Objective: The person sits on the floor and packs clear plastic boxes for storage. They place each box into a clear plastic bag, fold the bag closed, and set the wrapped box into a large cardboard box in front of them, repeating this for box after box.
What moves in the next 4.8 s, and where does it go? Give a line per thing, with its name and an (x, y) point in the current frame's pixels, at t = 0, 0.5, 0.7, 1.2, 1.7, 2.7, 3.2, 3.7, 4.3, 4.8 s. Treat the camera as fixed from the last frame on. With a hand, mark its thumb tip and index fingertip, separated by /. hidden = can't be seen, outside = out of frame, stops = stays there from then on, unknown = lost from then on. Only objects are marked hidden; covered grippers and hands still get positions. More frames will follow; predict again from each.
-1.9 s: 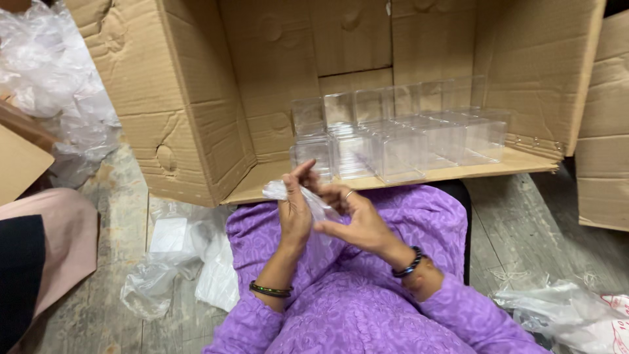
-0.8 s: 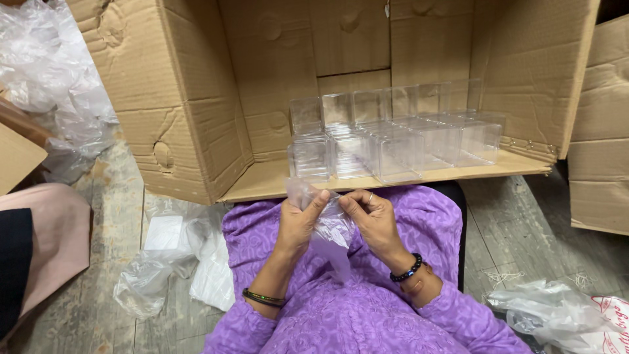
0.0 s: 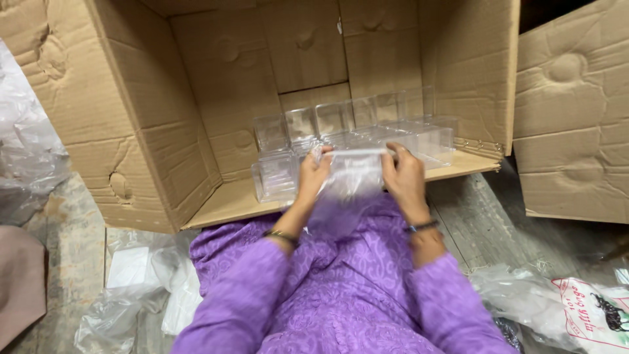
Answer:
clear plastic bag: (349, 192) (344, 202) (327, 229) (173, 295) (157, 256) hidden hidden hidden hidden hidden
clear plastic box: (354, 172) (350, 191) (329, 224) (169, 299) (158, 254) hidden hidden hidden hidden hidden
row of clear plastic boxes: (332, 120) (332, 120) (332, 120) (332, 120) (332, 120) (328, 133) (330, 135) (325, 117) (333, 156) (332, 170)
clear plastic box: (418, 103) (418, 103) (418, 103) (418, 103) (418, 103) (412, 115) (411, 119) (419, 100) (477, 134) (460, 144)
clear plastic bag: hidden hidden hidden hidden hidden (234, 186) (244, 184) (230, 174) (199, 242) (213, 233)
left hand: (332, 155)/(334, 149) (327, 176)/(333, 176) (317, 201)/(333, 204) (172, 305)/(174, 295) (156, 250)/(168, 276) (268, 151)/(253, 168) (273, 154)/(257, 167) (259, 135)/(244, 145) (239, 188)/(214, 201) (258, 190)/(230, 196)
right hand: (385, 156)/(388, 155) (375, 179)/(367, 175) (357, 190)/(346, 189) (273, 261)/(276, 256) (294, 245)/(295, 237) (405, 126)/(421, 98) (403, 127)/(414, 105) (411, 112)/(426, 86) (464, 149)/(480, 109) (445, 159)/(470, 117)

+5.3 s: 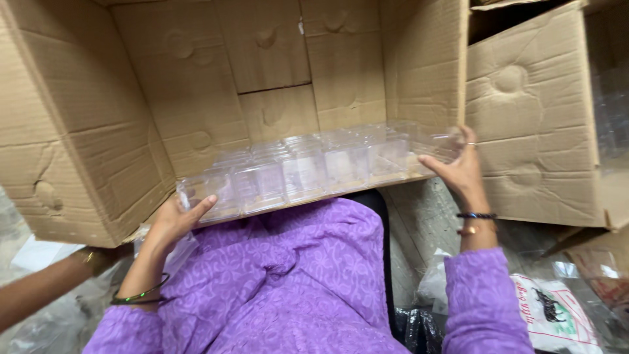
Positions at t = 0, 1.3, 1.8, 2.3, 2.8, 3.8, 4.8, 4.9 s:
clear plastic box: (437, 150) (316, 186) (288, 193) (283, 220) (311, 215) (358, 246) stops
clear plastic bag: (177, 251) outside outside outside (168, 339) (285, 267) (316, 285) (312, 294)
left hand: (213, 200)/(205, 209) outside outside unknown
right hand: (419, 160)/(460, 125) (317, 213)/(326, 149) (298, 223)/(292, 151) (293, 247)/(286, 180) (313, 240)/(318, 181) (324, 236)/(320, 234) (347, 237)/(345, 240) (347, 242)/(345, 248)

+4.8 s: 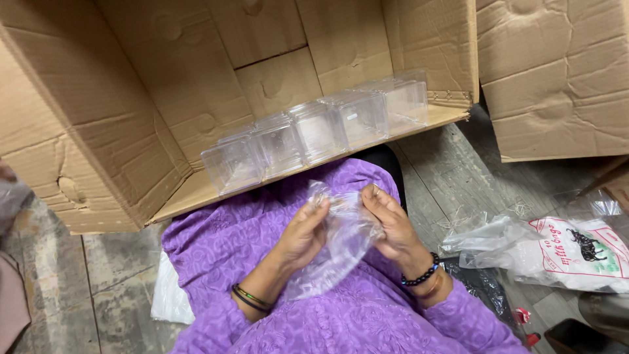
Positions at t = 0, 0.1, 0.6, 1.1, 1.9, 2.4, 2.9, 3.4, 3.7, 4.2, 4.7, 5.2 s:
clear plastic box: (375, 203) (375, 203) (375, 203) (375, 203) (362, 219) (130, 281) (49, 215) stops
clear plastic bag: (336, 244) (333, 253) (331, 250) (347, 230) (350, 209) (131, 273) (46, 220) stops
white packet of plastic bags: (171, 292) (171, 292) (171, 292) (171, 292) (171, 292) (171, 292) (171, 292) (164, 276) (45, 297) (221, 258) (226, 259) (219, 260)
left hand: (326, 206)/(338, 209) (327, 214)/(337, 212) (332, 203)/(343, 217) (328, 237)/(332, 234) (348, 206)/(355, 206) (163, 287)/(166, 284) (156, 242)/(117, 266) (193, 287)/(181, 278) (106, 311)/(97, 319) (279, 269)/(238, 241) (281, 271)/(239, 244) (286, 261)/(231, 232)
right hand: (365, 197)/(363, 201) (366, 203)/(364, 209) (366, 202)/(362, 205) (395, 221)/(392, 209) (398, 198)/(395, 202) (263, 225)/(265, 216) (279, 218)/(279, 207) (268, 234)/(267, 224) (298, 217)/(299, 208) (286, 217)/(286, 212) (253, 217)/(252, 209) (254, 220)/(259, 213)

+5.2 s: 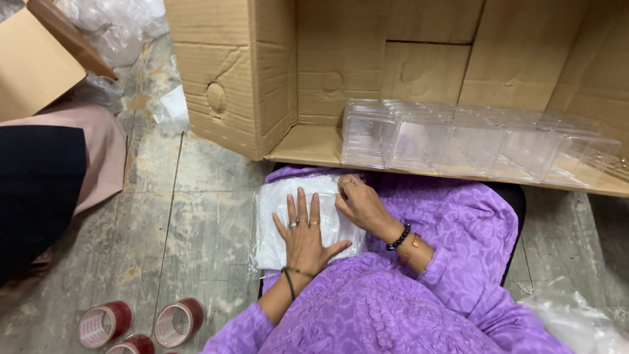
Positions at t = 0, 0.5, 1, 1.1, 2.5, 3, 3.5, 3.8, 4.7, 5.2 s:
sheaf of translucent plastic bags: hidden hidden (341, 208) (342, 209) (325, 201) (465, 199) (410, 208) (397, 199) (260, 177) (306, 206)
left hand: (349, 246)/(312, 195) (350, 241)/(309, 189) (348, 240)/(302, 188) (348, 240)/(302, 189) (346, 231)/(295, 182) (335, 227)/(282, 184) (382, 214)/(397, 181) (330, 199)/(367, 189) (257, 229)/(253, 212) (352, 233)/(344, 210)
right hand: (338, 195)/(344, 190) (336, 193)/(342, 190) (367, 196)/(371, 195) (369, 196)/(372, 196) (341, 195)/(343, 196) (549, 175)/(526, 166) (467, 146)/(456, 151) (454, 150)/(442, 150) (313, 163)/(306, 141) (351, 216)/(344, 214)

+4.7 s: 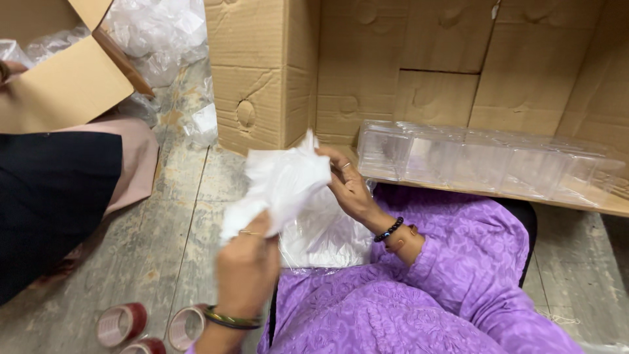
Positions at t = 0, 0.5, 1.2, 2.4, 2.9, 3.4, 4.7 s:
sheaf of translucent plastic bags: (282, 187) (321, 220) (329, 233) (326, 234) (350, 255) (424, 241) (385, 246)
left hand: (277, 234)/(274, 218) (365, 248)/(358, 225) (358, 252)/(338, 218) (281, 225)/(279, 219) (370, 251)/(376, 236) (311, 237)/(311, 246) (225, 213)/(236, 216)
right hand: (330, 177)/(325, 157) (365, 230)/(358, 229) (360, 225)/(355, 219) (365, 240)/(361, 227) (397, 245)/(393, 244) (495, 261)/(493, 264) (441, 269)/(408, 239)

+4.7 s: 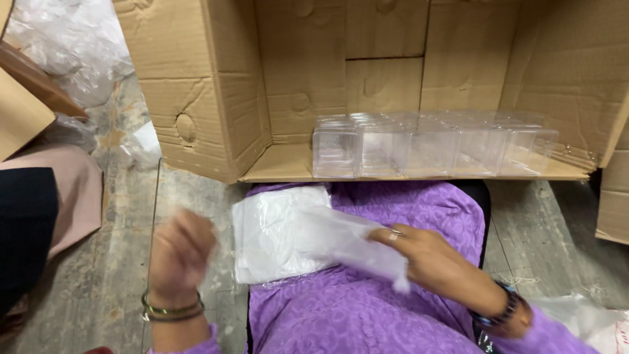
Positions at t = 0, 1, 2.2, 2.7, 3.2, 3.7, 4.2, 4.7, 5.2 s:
sheaf of translucent plastic bags: (352, 243) (308, 207) (326, 196) (322, 199) (323, 193) (320, 196) (325, 192) (323, 191) (316, 190)
left hand: (177, 239)/(190, 239) (259, 205)/(276, 188) (275, 177)/(294, 170) (293, 186)/(297, 176) (285, 185)/(295, 175) (288, 183)/(298, 178) (293, 173)/(302, 168) (285, 174)/(303, 169) (296, 172)/(309, 162)
right hand: (408, 257)/(373, 233) (349, 236)/(341, 224) (361, 233)/(352, 227) (357, 237)/(350, 233) (360, 224)/(360, 209) (361, 221)/(349, 216) (363, 222)/(356, 210) (366, 222)/(357, 212) (381, 226)/(387, 212)

